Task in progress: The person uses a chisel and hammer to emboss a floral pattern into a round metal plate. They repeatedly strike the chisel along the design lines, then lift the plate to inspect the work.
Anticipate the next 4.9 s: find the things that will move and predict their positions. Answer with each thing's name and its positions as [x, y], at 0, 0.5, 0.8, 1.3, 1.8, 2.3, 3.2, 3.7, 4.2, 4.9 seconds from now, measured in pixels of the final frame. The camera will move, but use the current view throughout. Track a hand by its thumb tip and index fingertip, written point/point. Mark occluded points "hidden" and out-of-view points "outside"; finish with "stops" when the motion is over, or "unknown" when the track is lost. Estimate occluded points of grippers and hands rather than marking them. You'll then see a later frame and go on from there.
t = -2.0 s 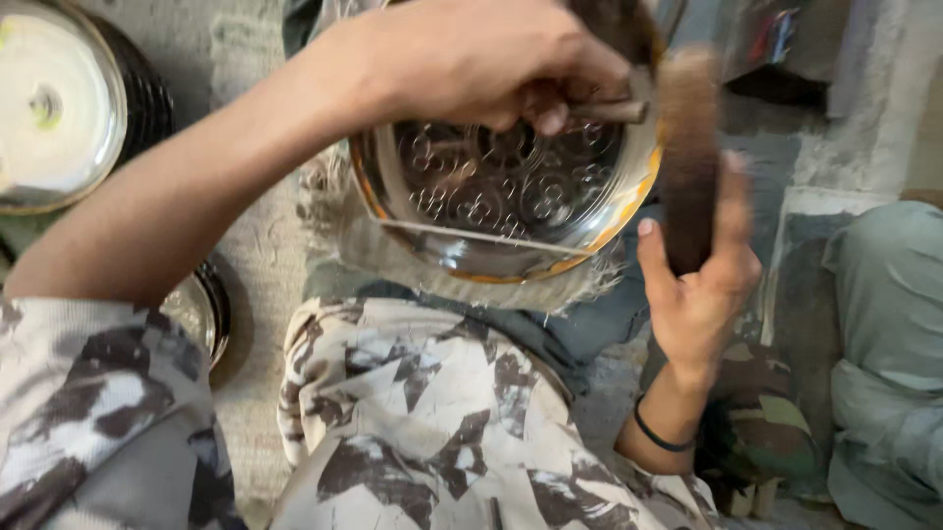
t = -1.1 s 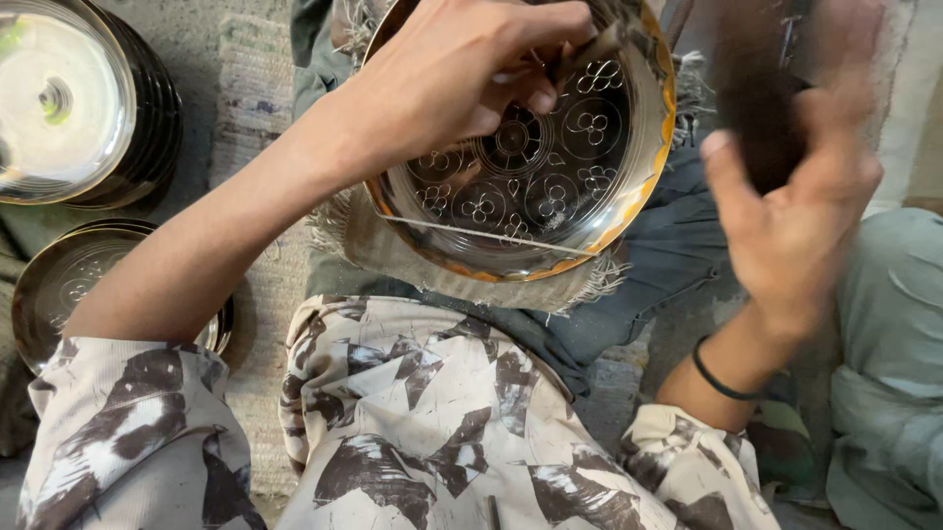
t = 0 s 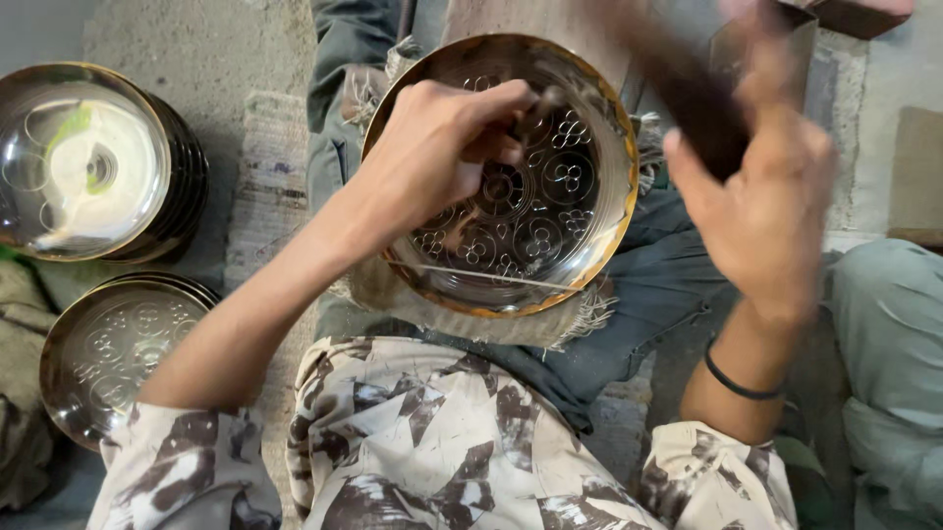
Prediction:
small metal chisel: [536, 113] [526, 117] [559, 148] [556, 157] [534, 114] [505, 105] [480, 118] [445, 97] [401, 72] [527, 122]
dark wooden mallet stick: [681, 85] [669, 85] [679, 120] [633, 177] [654, 111] [663, 72] [599, 49] [487, 78] [738, 106] [739, 244]
left hand: [498, 147]/[525, 110] [504, 156]/[525, 111] [512, 168]/[550, 134] [505, 164]/[556, 142] [472, 155]/[520, 109] [471, 144]/[492, 108] [450, 158]/[476, 118] [455, 151]/[449, 126] [441, 116]/[427, 84] [514, 164]/[532, 110]
right hand: [670, 174]/[655, 69] [635, 162]/[695, 56] [665, 187]/[739, 117] [662, 227]/[728, 164] [665, 170]/[689, 73] [658, 119]/[649, 63] [618, 95]/[578, 1] [599, 91]/[556, 17] [643, 161]/[694, 131] [651, 251]/[683, 254]

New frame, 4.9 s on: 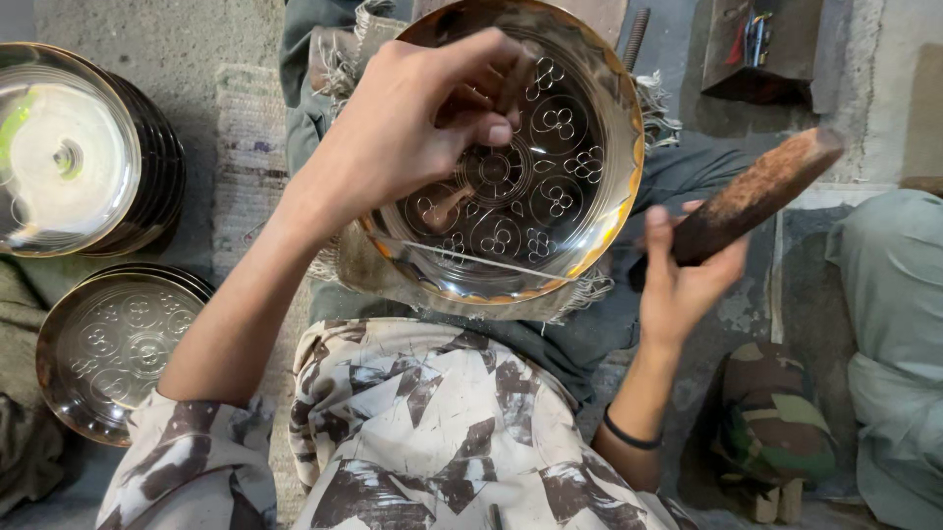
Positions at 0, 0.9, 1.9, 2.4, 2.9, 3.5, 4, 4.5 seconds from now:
small metal chisel: [514, 82] [564, 126] [506, 78] [491, 80] [492, 78] [476, 92] [528, 98] [497, 98]
dark wooden mallet stick: [744, 203] [646, 130] [598, 52] [597, 33] [634, 32] [725, 28] [732, 48] [582, 54]
left hand: [503, 130]/[519, 69] [510, 138]/[545, 112] [478, 118]/[501, 76] [456, 133]/[475, 95] [464, 124]/[477, 87] [465, 133]/[478, 92] [464, 148]/[510, 95] [468, 132]/[491, 95]
right hand: [652, 215]/[686, 217] [669, 177]/[718, 143] [670, 97]/[694, 38] [673, 100]/[635, 10] [647, 84]/[644, 19] [693, 76]/[691, 29] [704, 67]/[713, 27] [696, 70]/[695, 42]

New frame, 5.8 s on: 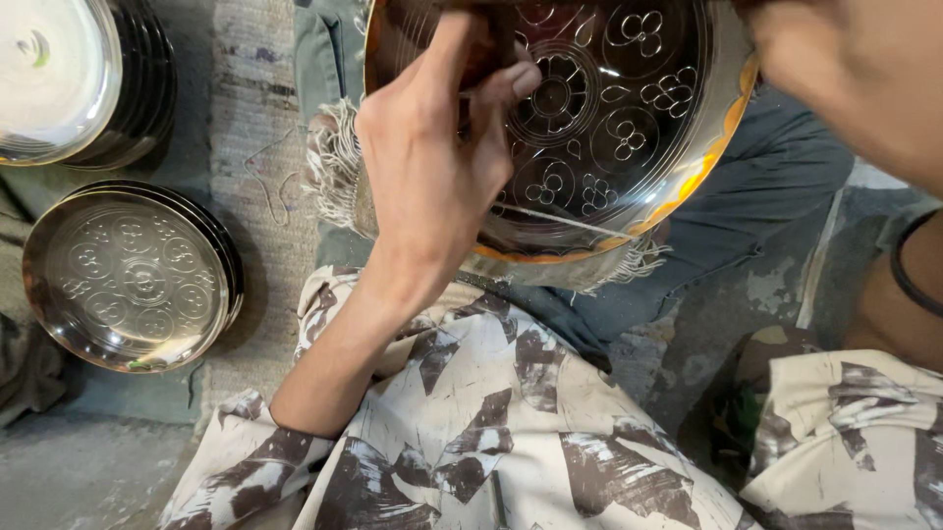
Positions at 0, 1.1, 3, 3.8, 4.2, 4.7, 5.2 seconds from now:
small metal chisel: [501, 32] [500, 51] hidden [616, 53] [636, 78] [650, 118] [633, 149]
dark wooden mallet stick: hidden outside hidden [800, 172] [877, 145] [730, 162] [781, 220]
left hand: [496, 74]/[486, 3] [495, 81]/[493, 45] [504, 107]/[472, 83] [569, 104]/[616, 47] [574, 115]/[610, 66] [572, 127]/[645, 94] [586, 151]/[628, 132]
right hand: [741, 25]/outside [682, 56]/[689, 8] unknown

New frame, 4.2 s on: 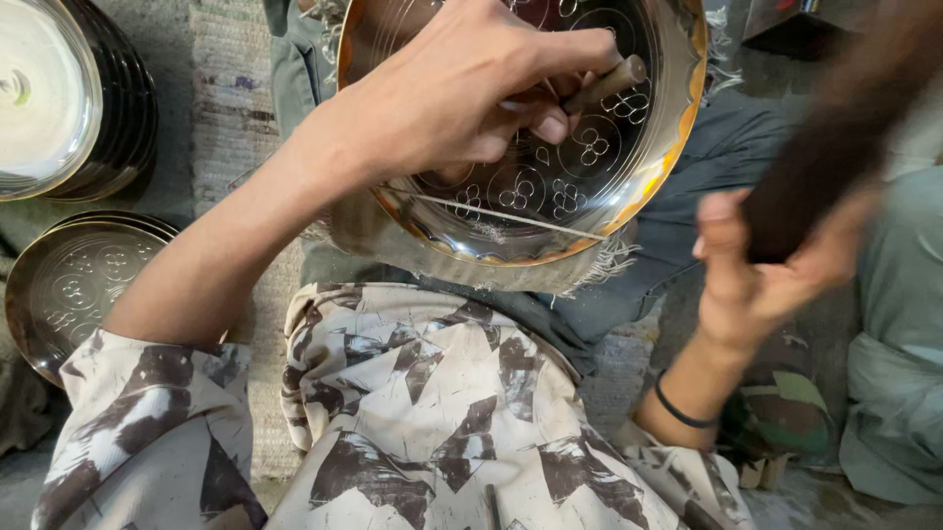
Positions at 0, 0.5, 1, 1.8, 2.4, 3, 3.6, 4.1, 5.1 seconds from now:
small metal chisel: [601, 87] [617, 124] [603, 155] [587, 166] [578, 184] [570, 169] [597, 47] [609, 62] [594, 73]
dark wooden mallet stick: [832, 140] [700, 163] [752, 215] [717, 247] [653, 263] [626, 255] [753, 184] [884, 152] [719, 65]
left hand: [546, 125]/[575, 78] [544, 137]/[610, 101] [559, 159]/[597, 139] [527, 157]/[582, 151] [503, 164]/[562, 164] [502, 153]/[593, 161] [525, 83]/[593, 17] [527, 93]/[576, 50] [503, 97]/[573, 54]
right hand: [711, 206]/[849, 153] [663, 236]/[750, 185] [643, 260]/[781, 247] [638, 267]/[755, 248] [625, 272]/[719, 261] [619, 273]/[696, 243] [670, 200]/[694, 195] [796, 122]/[879, 101] [745, 121]/[810, 84]

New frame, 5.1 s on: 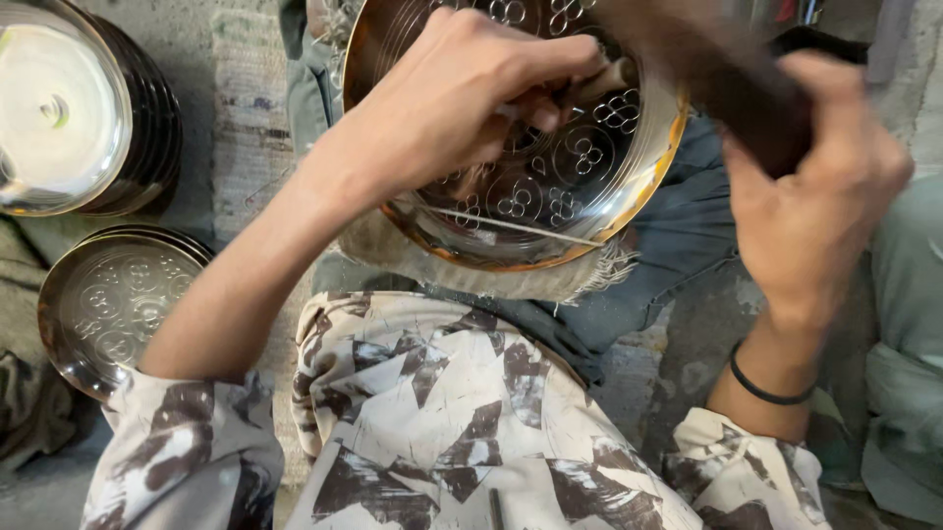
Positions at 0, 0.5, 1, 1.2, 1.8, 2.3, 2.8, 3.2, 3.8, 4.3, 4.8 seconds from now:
small metal chisel: [592, 87] [546, 41] [496, 44] [497, 40] [496, 59] [511, 43] [551, 43] [602, 74] [615, 147] [614, 61] [626, 83]
dark wooden mallet stick: [718, 77] [786, 23] [718, 9] [771, 9] [551, 11] [757, 18] [813, 51] [841, 115] [775, 188] [799, 239] [877, 131]
left hand: [506, 111]/[572, 70] [504, 99]/[534, 27] [485, 96]/[487, 44] [497, 83]/[489, 41] [492, 85]/[482, 29] [493, 98]/[499, 62] [506, 103]/[536, 50] [535, 118]/[597, 54] [550, 143]/[620, 131] [545, 94]/[620, 28] [553, 104]/[626, 63]
right hand: [745, 130]/[808, 93] [764, 72]/[798, 10] [745, 66]/[784, 27] [783, 80]/[764, 31] [712, 13]/[749, 17] [751, 69]/[766, 36] [780, 108]/[810, 33] [754, 146]/[817, 78] [693, 224]/[778, 189] [689, 221]/[742, 215] [776, 183]/[877, 168]

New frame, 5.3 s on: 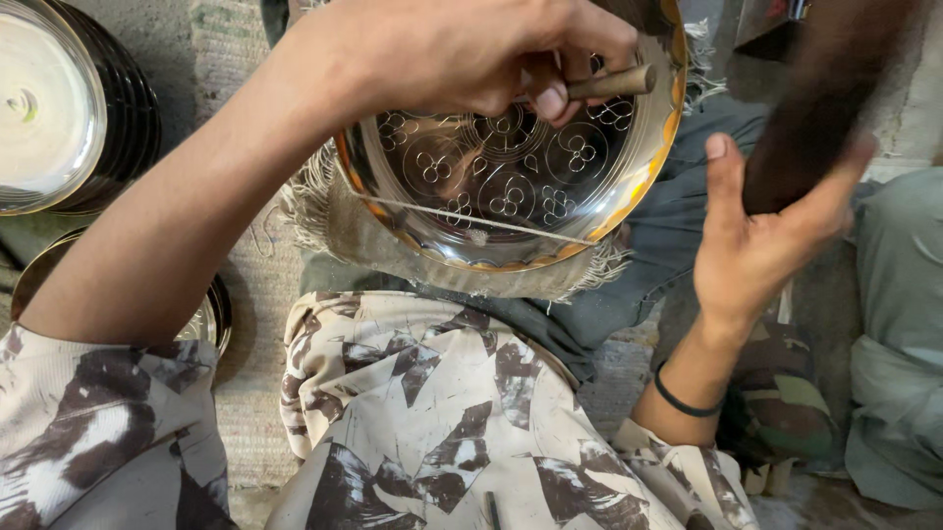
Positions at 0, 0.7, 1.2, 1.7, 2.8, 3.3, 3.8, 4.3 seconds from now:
small metal chisel: [609, 85] [572, 33] [505, 24] [482, 33] [480, 30] [483, 31] [542, 26] [594, 41]
dark wooden mallet stick: [822, 96] [776, 51] hidden hidden hidden hidden hidden [805, 56]
left hand: [558, 94]/[608, 70] [503, 80]/[556, 16] [488, 70]/outside [493, 59]/outside [494, 63]/outside [497, 57]/outside [515, 66]/outside [522, 83]/[567, 37]
right hand: [713, 159]/[805, 111] [756, 103]/[784, 30] [760, 43]/outside [757, 49]/outside unknown

